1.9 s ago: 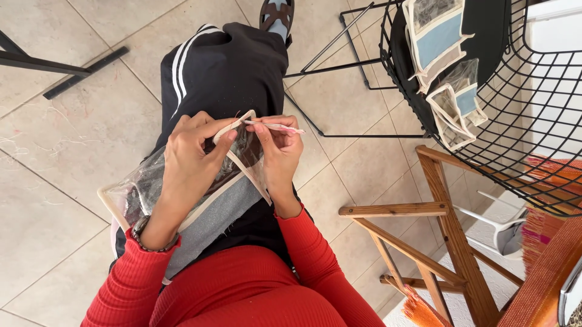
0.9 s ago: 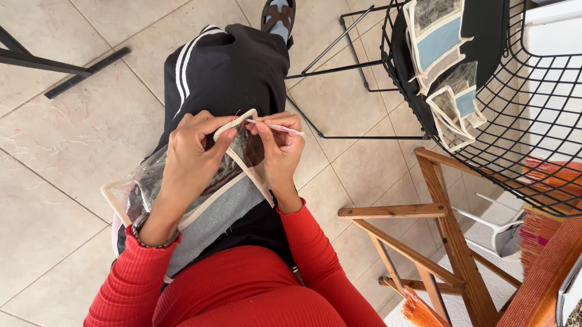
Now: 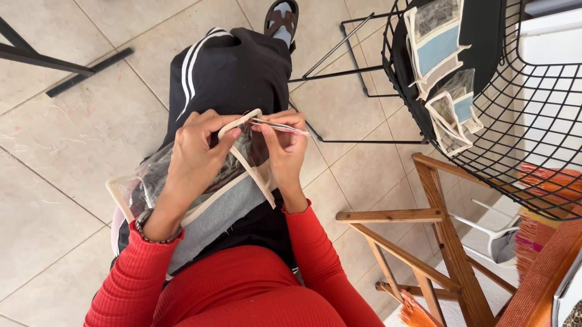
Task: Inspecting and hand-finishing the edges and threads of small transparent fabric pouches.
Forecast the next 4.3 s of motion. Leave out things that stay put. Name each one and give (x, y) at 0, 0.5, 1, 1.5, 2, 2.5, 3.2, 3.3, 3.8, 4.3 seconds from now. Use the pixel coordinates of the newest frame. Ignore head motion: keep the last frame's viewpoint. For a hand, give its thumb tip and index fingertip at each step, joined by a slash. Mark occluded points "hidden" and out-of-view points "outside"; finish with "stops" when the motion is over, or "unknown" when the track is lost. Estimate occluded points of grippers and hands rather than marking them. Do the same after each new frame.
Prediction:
clear pouch with blue panel and cream trim: (205, 182) (205, 185) (204, 185) (205, 189) (202, 196) (205, 190) (194, 184) (195, 185) (211, 94) (211, 95)
pink metal tweezers: (280, 126) (305, 127) (287, 122) (273, 125) (280, 137) (308, 123) (295, 120) (278, 112) (298, 113) (286, 125)
left hand: (237, 130)/(244, 119) (237, 132)/(244, 123) (241, 115)/(241, 122) (232, 122)/(227, 131) (245, 140)/(254, 130) (217, 114)/(253, 108) (274, 188)/(244, 180) (266, 167)/(240, 171) (242, 139)/(250, 134) (250, 124)/(256, 121)
right hand: (263, 122)/(272, 121) (293, 111)/(291, 122) (276, 116)/(283, 120) (261, 117)/(269, 121) (260, 134)/(270, 135) (297, 121)/(301, 119) (271, 126)/(282, 118) (255, 116)/(265, 110) (286, 103)/(293, 104) (260, 124)/(268, 119)

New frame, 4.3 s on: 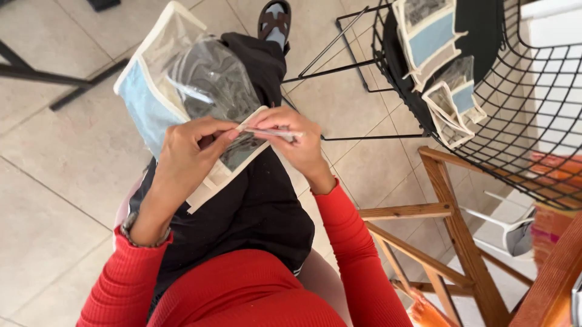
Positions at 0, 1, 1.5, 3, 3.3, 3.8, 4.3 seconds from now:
clear pouch with blue panel and cream trim: (195, 104) (197, 102) (196, 99) (196, 118) (184, 112) (189, 114) (187, 117)
pink metal tweezers: (275, 133) (293, 110) (317, 119) (250, 147) (245, 149) (240, 152) (242, 143)
left hand: (237, 132)/(244, 129) (232, 133)/(243, 129) (235, 156)/(241, 128) unknown
right hand: (248, 133)/(255, 127) (273, 105)/(275, 108) (291, 112)/(284, 123) (230, 152)/(234, 146) (222, 155)/(231, 149) (215, 156)/(221, 151) (217, 143)/(223, 141)

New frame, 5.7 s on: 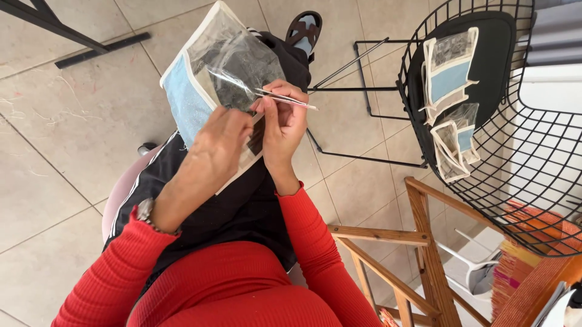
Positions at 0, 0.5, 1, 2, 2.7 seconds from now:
clear pouch with blue panel and cream trim: (227, 89) (235, 105) (232, 108) (226, 101) (225, 102)
pink metal tweezers: (286, 99) (298, 104) (297, 107) (242, 165) (245, 159)
left hand: (246, 128)/(247, 132) (128, 143)/(121, 125) (179, 148)/(162, 130) (213, 167)/(212, 162) (213, 167)/(211, 162)
right hand: (270, 97)/(277, 95) (281, 102)/(288, 100) (281, 105)/(288, 102) (219, 160)/(222, 162) (222, 158)/(228, 157)

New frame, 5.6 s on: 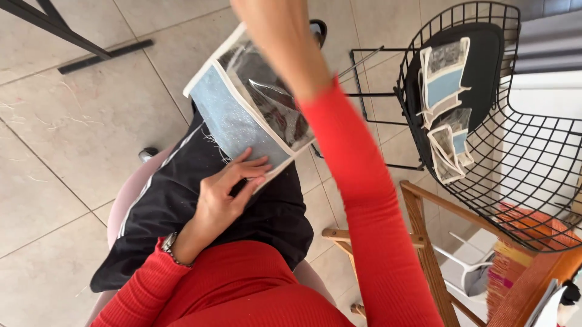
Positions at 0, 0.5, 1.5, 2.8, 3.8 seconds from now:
clear pouch with blue panel and cream trim: (253, 104) (270, 104) (271, 108) stops
black thread snips: hidden (270, 178) (271, 174) (293, 176) (310, 176)
left hand: (264, 178)/(266, 174) (255, 163)/(264, 160) stops
right hand: outside (260, 179)/(266, 176) (268, 173)/(264, 172) (284, 164)/(288, 161) (277, 162)/(294, 151)

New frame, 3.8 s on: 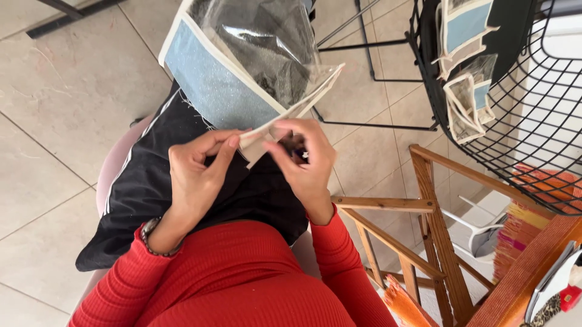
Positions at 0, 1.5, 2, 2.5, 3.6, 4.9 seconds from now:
clear pouch with blue panel and cream trim: (247, 71) (224, 72) (250, 93) (214, 97) (218, 239) (222, 233)
pink metal tweezers: hidden outside outside hidden (342, 195) (310, 202)
left hand: (234, 139)/(245, 134) (267, 146)/(278, 133) (262, 148)/(279, 135) (240, 150)/(252, 136) (265, 234)/(262, 238) (255, 245)/(271, 231)

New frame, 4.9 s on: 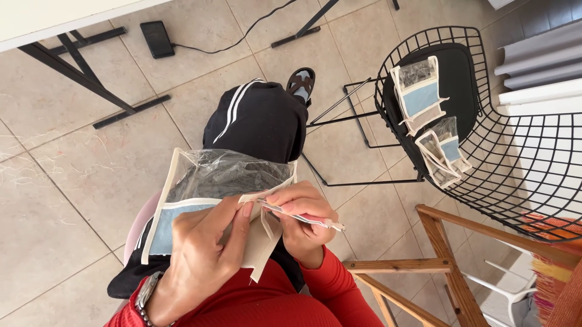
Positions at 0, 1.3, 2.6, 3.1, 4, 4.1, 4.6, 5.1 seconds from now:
clear pouch with blue panel and cream trim: (223, 202) (228, 203) (219, 203) (207, 206) (163, 221) (166, 224) (170, 232) (186, 230)
pink metal tweezers: (302, 215) (309, 202) (305, 189) (229, 53) (263, 182) (260, 187) (265, 181) (250, 89)
left hand: (245, 206)/(259, 203) (241, 205)/(225, 234) (239, 203)/(254, 192) (214, 199)/(217, 217) (180, 210)/(187, 228) (184, 215)/(190, 230) (183, 219)/(192, 227) (170, 222)/(171, 250)
right hand: (274, 199)/(287, 208) (292, 199)/(298, 199) (285, 188)/(291, 189) (162, 78)/(153, 70) (201, 200)/(204, 193) (202, 206)/(205, 202) (209, 196)/(216, 199) (188, 119)/(190, 105)

